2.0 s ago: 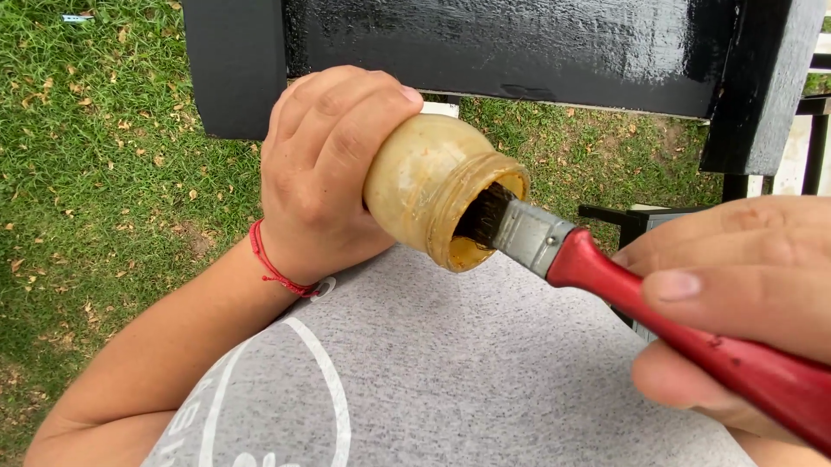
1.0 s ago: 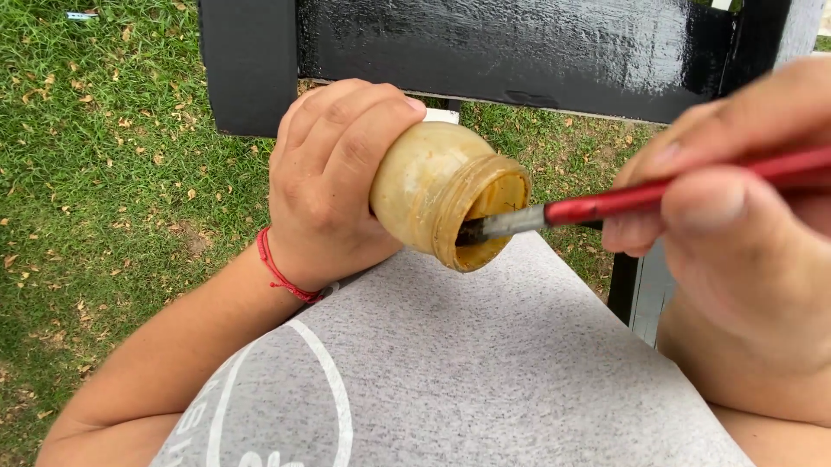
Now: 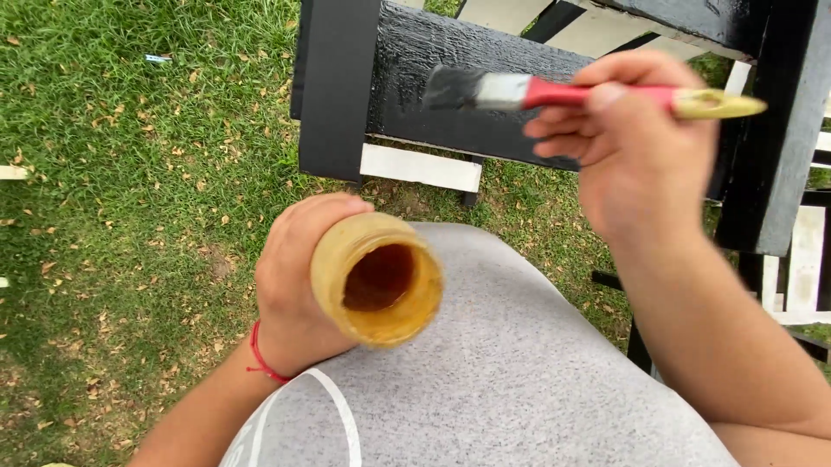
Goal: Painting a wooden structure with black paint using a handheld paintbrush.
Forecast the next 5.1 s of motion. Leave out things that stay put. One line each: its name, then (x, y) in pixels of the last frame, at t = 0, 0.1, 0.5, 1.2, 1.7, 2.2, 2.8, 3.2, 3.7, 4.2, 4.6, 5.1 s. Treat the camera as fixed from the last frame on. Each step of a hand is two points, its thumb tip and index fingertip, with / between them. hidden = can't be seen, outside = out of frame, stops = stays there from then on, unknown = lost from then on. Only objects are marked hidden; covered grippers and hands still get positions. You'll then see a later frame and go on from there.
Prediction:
yellow-stained glass jar: (375, 279) (343, 289) (259, 288) (206, 259) (216, 275) (218, 282) (161, 247) (44, 179) (3, 170) (24, 177) outside outside
red-handled paintbrush: (584, 95) (534, 109) (497, 111) (510, 94) (459, 20) (486, 119) (545, 136) (516, 140) (459, 188) (599, 136) (476, 55) (588, 91)
left hand: (404, 286)/(358, 215) (374, 290)/(330, 223) (199, 244)/(259, 214) (255, 257)/(217, 184) (305, 282)/(237, 198) (306, 286)/(229, 204) (266, 261)/(181, 169) (166, 221)/(123, 115) (80, 200)/(88, 107) (51, 153)/(105, 123) (16, 113)/(82, 102) outside/(17, 78)
right hand: (591, 95)/(581, 83) (531, 110)/(520, 98) (492, 107)/(482, 107) (499, 90)/(487, 93) (516, 10)/(483, 17) (480, 120)/(467, 129) (544, 137)/(527, 146) (521, 137)/(503, 143) (447, 199)/(443, 169) (584, 137)/(576, 126) (467, 48)/(458, 41) (571, 101)/(566, 95)

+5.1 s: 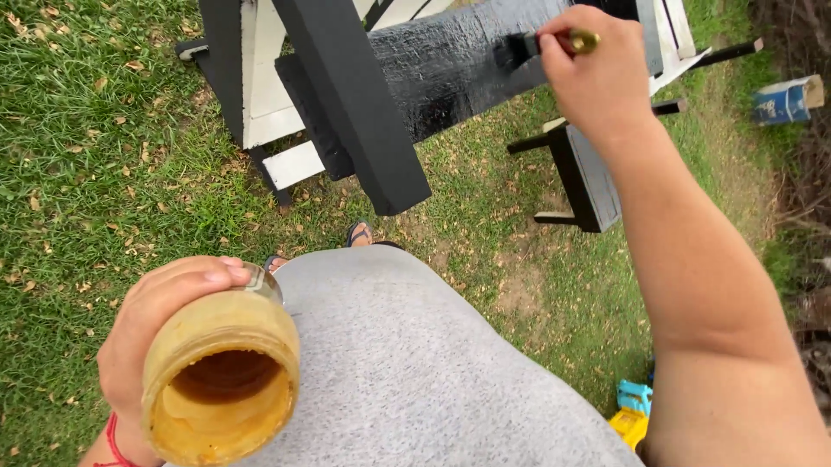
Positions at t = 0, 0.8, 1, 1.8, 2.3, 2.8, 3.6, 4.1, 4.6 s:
yellow-stained glass jar: (223, 367) (224, 375) (207, 391) (213, 377) (313, 354) (381, 338) (348, 325) (310, 340) (310, 352)
red-handled paintbrush: (552, 43) (503, 77) (579, 46) (561, 117) (573, 118) (546, 138) (545, 136) (574, 116) (562, 122)
left hand: (218, 326)/(227, 281) (220, 332)/(228, 289) (215, 357)/(218, 297) (303, 351)/(233, 289) (363, 338)/(327, 277) (433, 327)/(388, 263) (403, 320)/(359, 254) (374, 333)/(328, 267) (375, 341)/(326, 277)
right hand: (543, 55)/(535, 51) (501, 76)/(493, 72) (567, 43)/(561, 40) (556, 122)/(549, 114) (573, 121)/(568, 112) (551, 130)/(545, 126) (536, 133)/(542, 132) (561, 116)/(568, 113) (548, 120)/(552, 122)

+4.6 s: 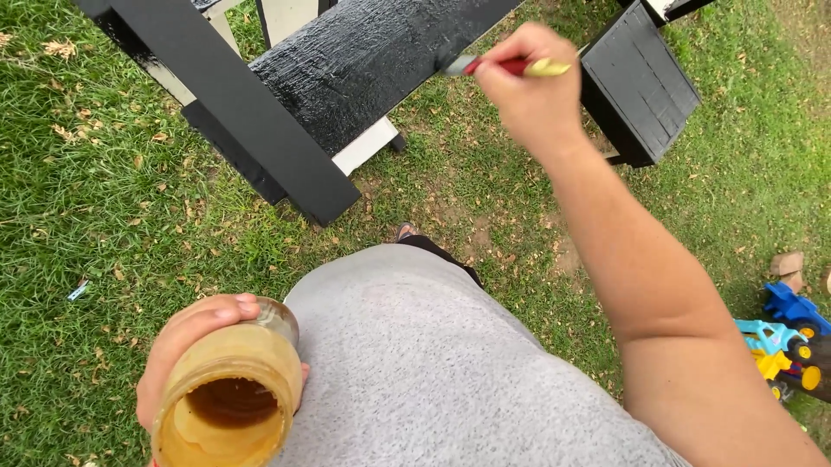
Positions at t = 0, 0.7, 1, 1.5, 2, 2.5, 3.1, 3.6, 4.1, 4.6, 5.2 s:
yellow-stained glass jar: (230, 388) (225, 398) (217, 402) (217, 407) (224, 405) (212, 417) (215, 412) (221, 426) (209, 430) stops
red-handled paintbrush: (500, 66) (503, 70) (520, 49) (511, 83) (456, 97) (509, 69) (461, 101) (390, 79) (405, 61) outside (388, 33)
left hand: (309, 359)/(235, 311) (303, 370)/(230, 318) (299, 373)/(224, 324) (295, 377)/(223, 327) (301, 380)/(231, 328) (292, 388)/(217, 338) (300, 387)/(223, 337) (302, 394)/(226, 344) (289, 395)/(212, 350) stops
right hand: (486, 69)/(487, 71) (485, 70)/(487, 75) (496, 47)/(507, 44) (496, 79)/(494, 84) (456, 97)/(460, 113) (508, 62)/(511, 65) (454, 110)/(463, 95) (391, 89)/(381, 91) (412, 66)/(396, 70) outside (395, 34)/(381, 32)

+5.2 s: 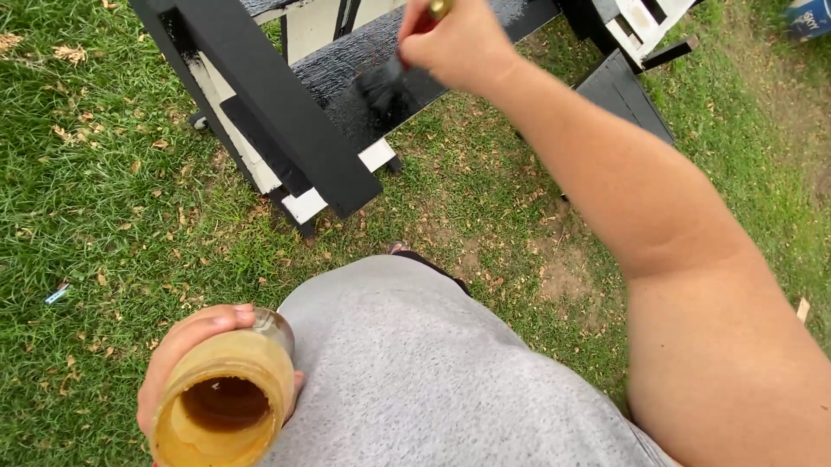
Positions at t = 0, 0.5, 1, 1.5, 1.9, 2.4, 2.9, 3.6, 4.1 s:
yellow-stained glass jar: (225, 392) (209, 408) (225, 397) (212, 423) (212, 419) (215, 414) (222, 416) (219, 417) (240, 406)
red-handled paintbrush: (406, 49) outside (411, 31) outside outside outside (448, 5) outside (380, 56)
left hand: (303, 371)/(231, 321) (289, 379)/(213, 335) (302, 374)/(228, 328) (292, 390)/(214, 346) (293, 386)/(216, 344) (297, 385)/(218, 340) (301, 385)/(225, 341) (298, 387)/(223, 340) (316, 382)/(247, 331)
right hand: (413, 52)/(401, 48) outside (422, 26)/(423, 36) outside (483, 4)/(468, 2) outside outside (477, 3)/(477, 12) (372, 56)/(378, 51)

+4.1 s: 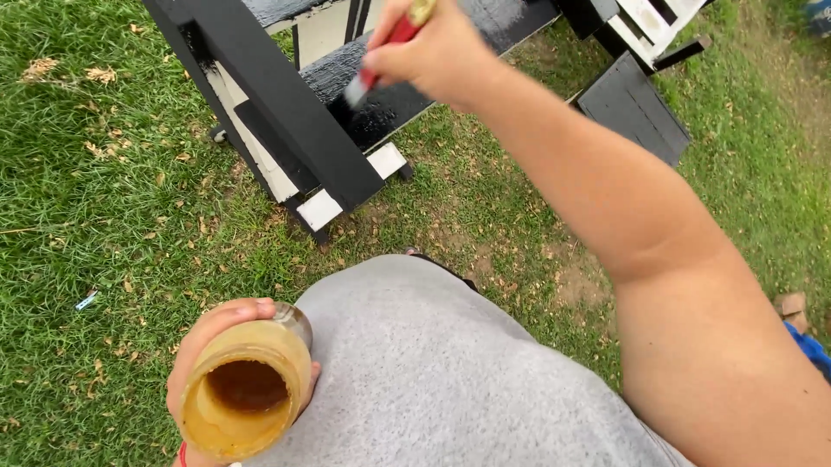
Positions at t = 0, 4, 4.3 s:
yellow-stained glass jar: (247, 383) (608, 41) (599, 40)
left hand: (319, 364)/(255, 313) (592, 32)/(580, 7) (582, 32)/(574, 7)

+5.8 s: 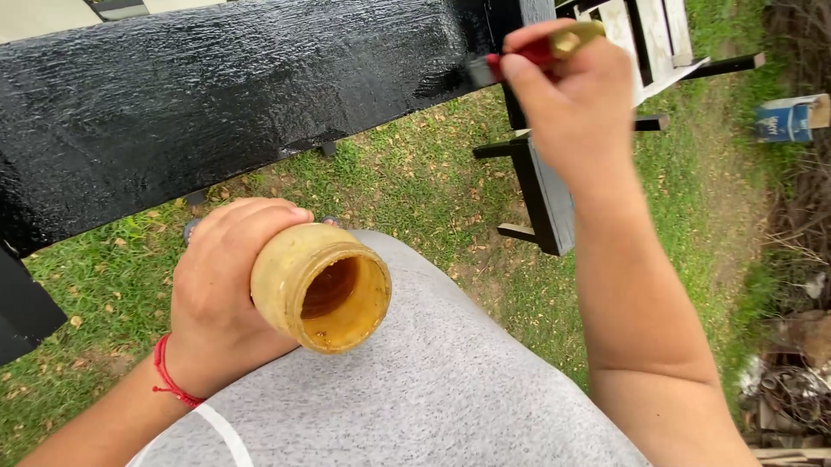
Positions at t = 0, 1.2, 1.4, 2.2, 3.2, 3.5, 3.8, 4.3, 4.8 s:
yellow-stained glass jar: (321, 287) (294, 326) (283, 319) (307, 306) (334, 305) (309, 319) (295, 322) (276, 325) (270, 328)
red-handled paintbrush: (519, 60) (525, 27) (548, 58) (572, 21) (515, 63) (527, 90) (517, 107) (441, 84) (478, 91)
left hand: (340, 290)/(305, 222) (306, 326)/(280, 257) (298, 323)/(274, 255) (321, 306)/(298, 239) (353, 311)/(324, 239) (330, 321)/(299, 247) (316, 333)/(286, 248) (297, 329)/(265, 251) (292, 334)/(262, 253)
right hand: (509, 60)/(504, 55) (531, 25)/(529, 29) (549, 57)/(544, 55) (552, 23)/(554, 22) (516, 58)/(517, 69) (522, 88)/(521, 111) (506, 103)/(512, 102) (440, 78)/(442, 95) (470, 92)/(467, 94)

